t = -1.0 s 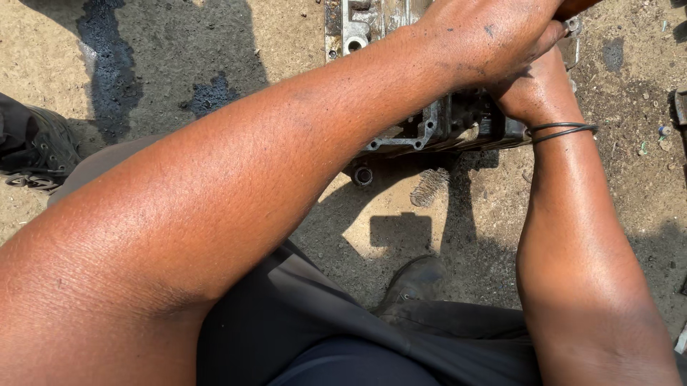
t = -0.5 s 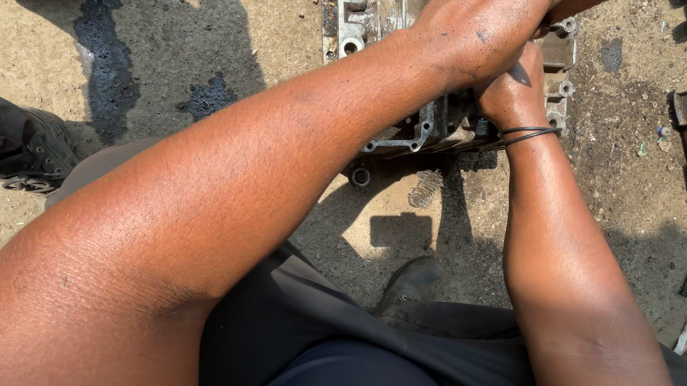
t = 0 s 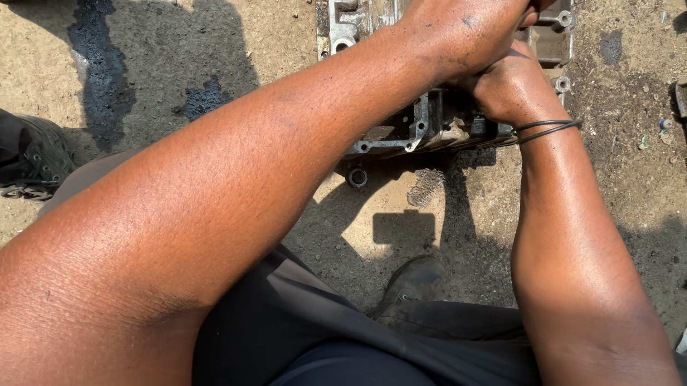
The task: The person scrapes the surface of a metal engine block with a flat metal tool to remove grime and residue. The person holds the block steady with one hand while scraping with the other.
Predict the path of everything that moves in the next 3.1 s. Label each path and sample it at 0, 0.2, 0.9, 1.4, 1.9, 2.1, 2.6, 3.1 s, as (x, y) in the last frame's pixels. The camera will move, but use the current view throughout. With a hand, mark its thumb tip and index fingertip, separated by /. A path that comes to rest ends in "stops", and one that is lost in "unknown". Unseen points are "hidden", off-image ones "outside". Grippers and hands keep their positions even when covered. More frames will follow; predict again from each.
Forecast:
flat rusty metal scraper: (540, 5) (539, 10) (536, 22) (533, 31) (496, 31) (494, 29) stops
left hand: (528, 33)/(531, 12) (525, 33)/(528, 12) (517, 35)/(519, 18) (487, 56)/(486, 45) (447, 70)/(448, 63) (453, 62)/(460, 53) (447, 70)/(454, 61) (441, 64)/(453, 54)
right hand: (461, 67)/(466, 62) (467, 59)/(470, 59) (465, 62)/(467, 65) (486, 66)/(489, 53) (493, 41)/(499, 30) (495, 38)/(497, 28) (494, 43)/(496, 30) (492, 40)/(498, 24)

